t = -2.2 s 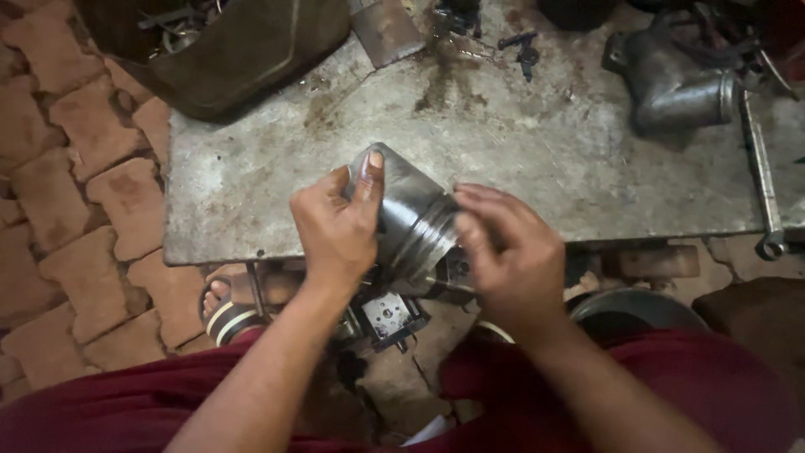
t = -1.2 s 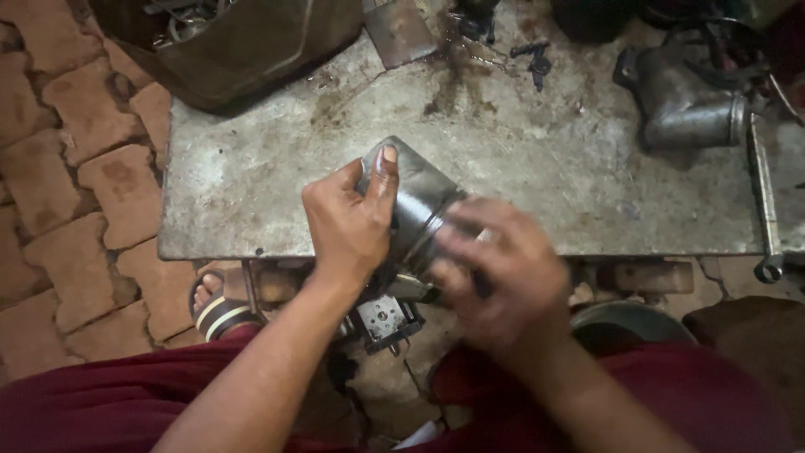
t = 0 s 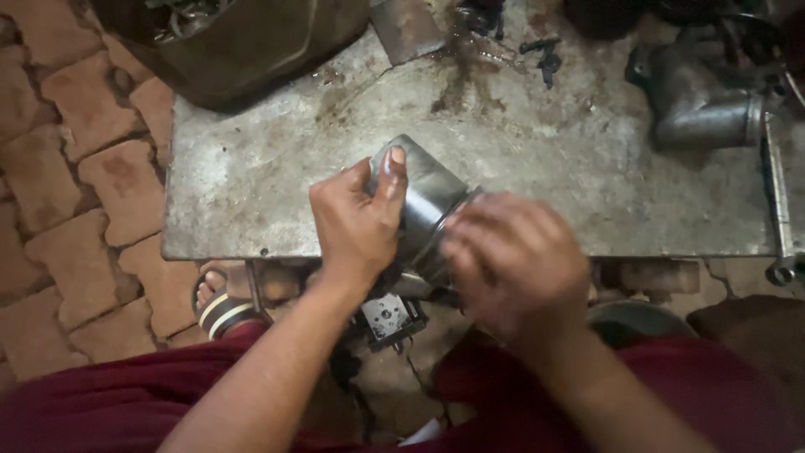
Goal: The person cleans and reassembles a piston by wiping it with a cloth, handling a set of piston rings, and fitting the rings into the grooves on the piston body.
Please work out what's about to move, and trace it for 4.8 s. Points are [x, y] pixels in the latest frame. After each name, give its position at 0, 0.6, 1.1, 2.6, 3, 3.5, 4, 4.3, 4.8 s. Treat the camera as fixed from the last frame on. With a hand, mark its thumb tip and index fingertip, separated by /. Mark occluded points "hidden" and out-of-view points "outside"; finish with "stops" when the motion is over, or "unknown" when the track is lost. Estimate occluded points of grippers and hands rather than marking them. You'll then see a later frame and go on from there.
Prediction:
right hand: [454, 233]/[460, 222] [460, 215]/[463, 207] [446, 238]/[447, 225] [463, 218]/[464, 213] [446, 225]/[449, 218] [440, 249]/[443, 237] [442, 236]/[446, 230] [412, 262]/[417, 252] [424, 245]/[428, 237]

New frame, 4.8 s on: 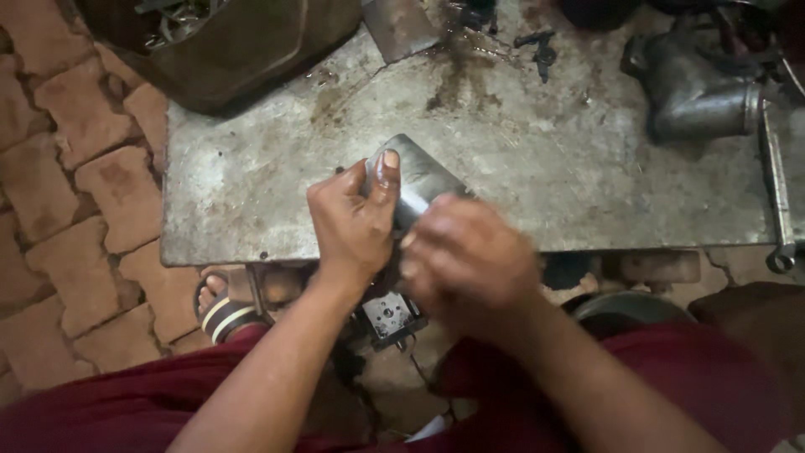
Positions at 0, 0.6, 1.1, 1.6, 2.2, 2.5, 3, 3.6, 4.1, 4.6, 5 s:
metal piston: [419, 194] [418, 210] [420, 200] [424, 203] [411, 199] [406, 216] [407, 204] [402, 214] [406, 211] [406, 204] [411, 205]
left hand: [394, 153]/[376, 199] [395, 151]/[373, 200] [380, 150]/[368, 195] [378, 158]/[367, 198] [392, 139]/[380, 179] [388, 143]/[374, 189] [380, 139]/[370, 188] [373, 146]/[358, 194] [385, 139]/[374, 180] [378, 141]/[370, 183] [380, 140]/[365, 185]
right hand: [422, 242]/[426, 235] [458, 214]/[462, 213] [448, 250]/[448, 237] [418, 283]/[484, 192] [391, 285]/[392, 249] [397, 278]/[456, 193] [394, 279]/[390, 245] [401, 278]/[443, 203] [395, 279]/[426, 222] [394, 283]/[457, 189] [399, 278]/[473, 182]

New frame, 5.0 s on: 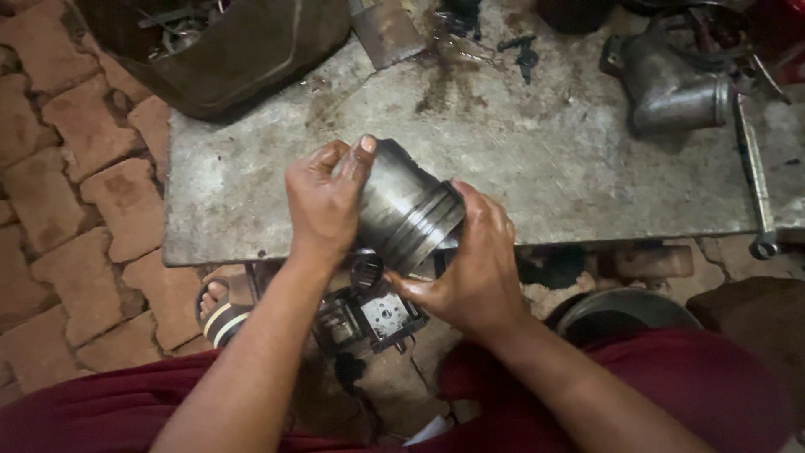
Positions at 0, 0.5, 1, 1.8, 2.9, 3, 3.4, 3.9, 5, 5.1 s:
metal piston: [402, 205] [386, 215] [401, 209] [395, 206] [397, 213] [399, 211] [397, 217] [395, 199] [397, 198] [405, 205]
dark piece of emery cloth: hidden hidden hidden [397, 239] hidden hidden hidden [412, 231] [416, 229] [430, 219]
left hand: [370, 144]/[358, 187] [373, 136]/[359, 168] [371, 132]/[360, 172] [365, 132]/[354, 175] [364, 142]/[348, 188] [364, 140]/[346, 186] [361, 146]/[343, 192] [366, 133]/[353, 178] stops
right hand: [394, 277]/[459, 180] [402, 273]/[425, 200] [381, 276]/[437, 188] [391, 287]/[404, 217] [390, 287]/[432, 194] [391, 289]/[442, 187] [389, 289]/[433, 199] [390, 278]/[399, 237] [393, 281]/[403, 237] [402, 279]/[443, 197]

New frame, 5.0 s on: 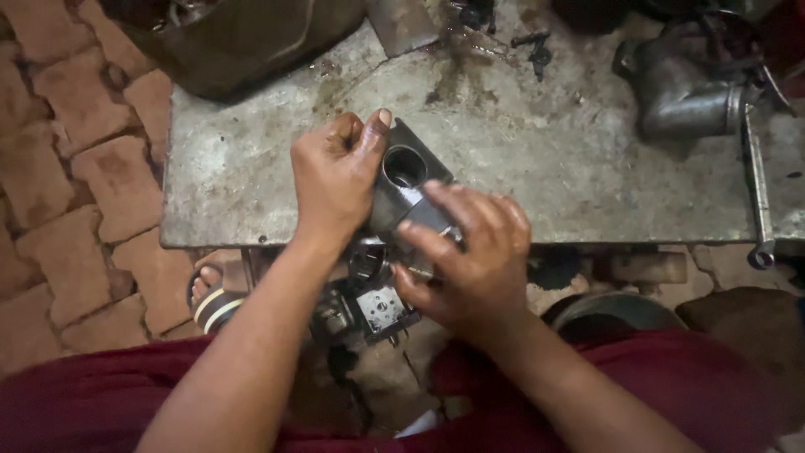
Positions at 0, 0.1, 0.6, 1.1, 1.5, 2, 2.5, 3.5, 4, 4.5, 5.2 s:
metal piston: [409, 186] [416, 193] [416, 188] [424, 189] [427, 183] [432, 187] [437, 189] [432, 191] [432, 190] stops
dark piece of emery cloth: [428, 218] [442, 209] [511, 164] [493, 180] [498, 181] [475, 195] [489, 196] [466, 199] [470, 201] [478, 201] [503, 185]
left hand: [383, 117]/[365, 163] [382, 119]/[364, 165] [378, 127]/[363, 164] [409, 128]/[398, 149] [437, 112]/[411, 140] [447, 114]/[409, 148] [442, 118]/[411, 150] [446, 114]/[421, 121] [445, 111]/[416, 119] [444, 111]/[415, 141] [439, 117]/[416, 140]
right hand: [399, 270]/[415, 225] [409, 268]/[457, 187] [527, 169]/[543, 139] [485, 196]/[474, 177] [480, 196]/[468, 172] [487, 188]/[481, 177] [490, 189]/[481, 177] [475, 190]/[460, 187] [481, 185]/[469, 182] [482, 189]/[473, 178] [501, 182]/[486, 167]

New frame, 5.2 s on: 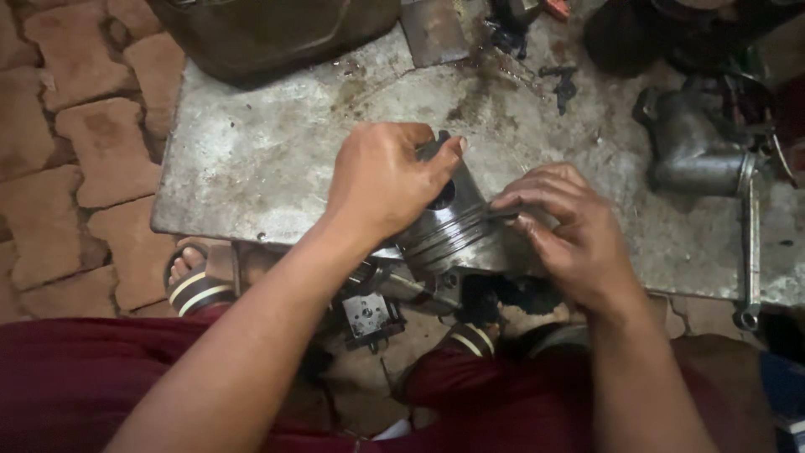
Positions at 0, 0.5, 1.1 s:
left hand: [458, 143]/[428, 161] [469, 140]/[441, 150] [474, 140]/[447, 156]
right hand: [508, 218]/[496, 201] [453, 249]/[428, 241] [526, 213]/[511, 197]

